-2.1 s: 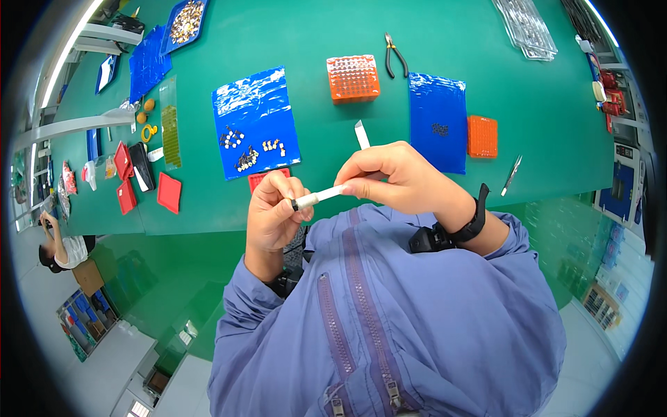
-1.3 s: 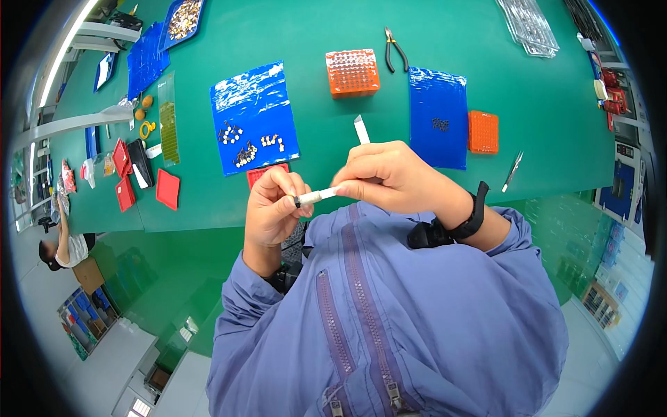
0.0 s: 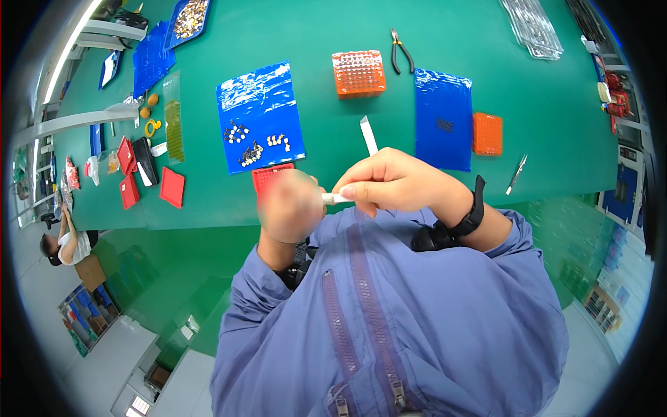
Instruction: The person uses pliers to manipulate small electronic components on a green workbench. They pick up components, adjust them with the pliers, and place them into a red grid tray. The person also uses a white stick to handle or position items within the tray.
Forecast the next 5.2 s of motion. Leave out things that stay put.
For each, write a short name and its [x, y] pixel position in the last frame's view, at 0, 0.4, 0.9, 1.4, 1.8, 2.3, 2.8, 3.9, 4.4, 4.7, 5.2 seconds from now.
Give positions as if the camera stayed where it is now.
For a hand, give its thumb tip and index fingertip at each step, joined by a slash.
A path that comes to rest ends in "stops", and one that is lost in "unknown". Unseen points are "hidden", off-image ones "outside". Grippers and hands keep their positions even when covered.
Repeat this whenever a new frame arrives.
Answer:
white stick tool: [347, 196] [354, 160] [437, 142] [408, 153] [409, 152] [368, 163] [287, 179] [292, 150] [413, 84] [397, 67] [385, 63]
small black component: hidden [283, 197] [282, 171] [315, 206] [321, 241] [324, 253] [317, 264] [324, 221] [328, 190] [334, 172] [331, 169]
left hand: [293, 203]/[296, 198] [275, 193]/[277, 189] [276, 170]/[275, 171] [313, 208]/[305, 208] [314, 244]/[314, 249] [314, 254]/[315, 260] [311, 265]/[309, 268] [318, 224]/[314, 226] [321, 200]/[321, 191] [328, 177]/[328, 170] [327, 175]/[324, 167]
right hand: [345, 191]/[339, 205] [357, 159]/[349, 167] [430, 137]/[430, 139] [409, 156]/[410, 152] [412, 154]/[414, 153] [368, 167]/[369, 164] [297, 182]/[292, 181] [290, 156]/[298, 157] [404, 81]/[407, 81] [392, 67]/[397, 66] [378, 62]/[385, 62]

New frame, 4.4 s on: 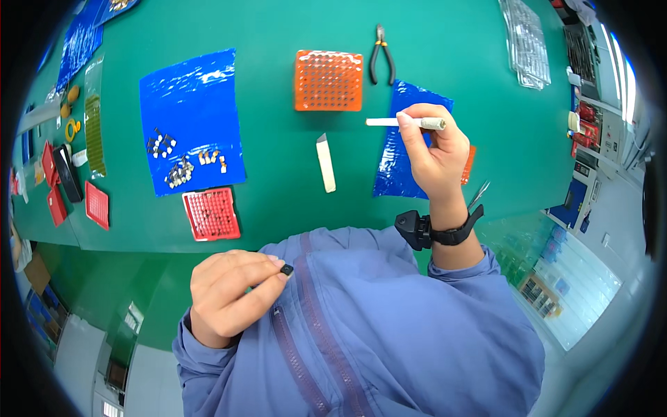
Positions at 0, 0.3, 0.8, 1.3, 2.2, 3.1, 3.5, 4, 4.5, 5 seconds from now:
white stick tool: [406, 123] [391, 90] [372, 77] [391, 85] [321, 269] [322, 272] [314, 274] [305, 265] [297, 179] [256, 165]
small black component: [287, 269] [290, 232] [283, 220] [276, 218] [253, 279] [258, 288] [253, 281] [253, 263] [238, 220] hidden
left hand: [277, 278]/[278, 276] [281, 235]/[282, 232] [277, 225]/[275, 221] [271, 224]/[267, 218] [237, 277]/[239, 266] [250, 287]/[243, 275] [246, 279]/[239, 270] [246, 262]/[242, 256] [232, 225]/[235, 217] [99, 220]/[99, 212]
right hand: [396, 116]/[400, 116] [381, 89]/[388, 88] [362, 76]/[371, 76] [379, 85]/[386, 81] [342, 244]/[335, 235] [334, 253]/[330, 244] [326, 256]/[325, 248] [317, 248]/[311, 243] [306, 181]/[307, 182] [306, 173]/[307, 150]

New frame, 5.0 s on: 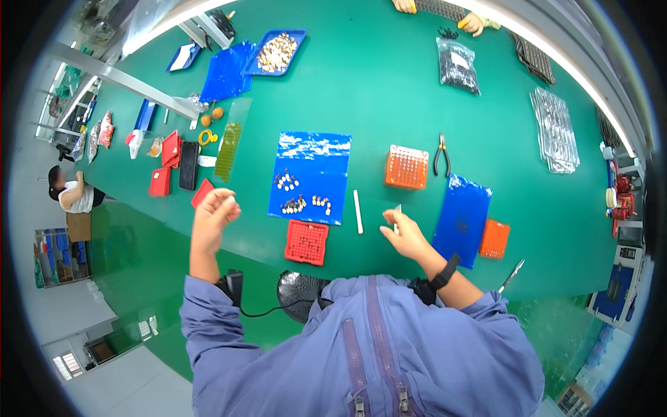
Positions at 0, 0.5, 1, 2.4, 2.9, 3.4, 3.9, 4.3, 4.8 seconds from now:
red grid tray: [306, 242] [306, 242] [306, 242] [306, 242] [306, 242] [306, 242] [320, 243] [327, 243] [365, 264]
blue sheet with components: [310, 177] [310, 177] [310, 177] [310, 177] [319, 170] [313, 157] stops
left hand: [232, 198]/[233, 193] [265, 100]/[264, 102] [239, 68]/[239, 69] [274, 208]/[266, 203] [280, 202]/[273, 196] [275, 189]/[271, 189] [297, 253]/[295, 248] [313, 260]/[313, 253] [313, 274]/[311, 267]
right hand: [383, 230]/[387, 216] [410, 244]/[411, 240] [415, 245]/[418, 239] [384, 263]/[386, 259] [356, 234]/[353, 225] [363, 217]/[361, 209] [343, 248]/[346, 242] [348, 249]/[350, 247] [387, 261]/[384, 257]

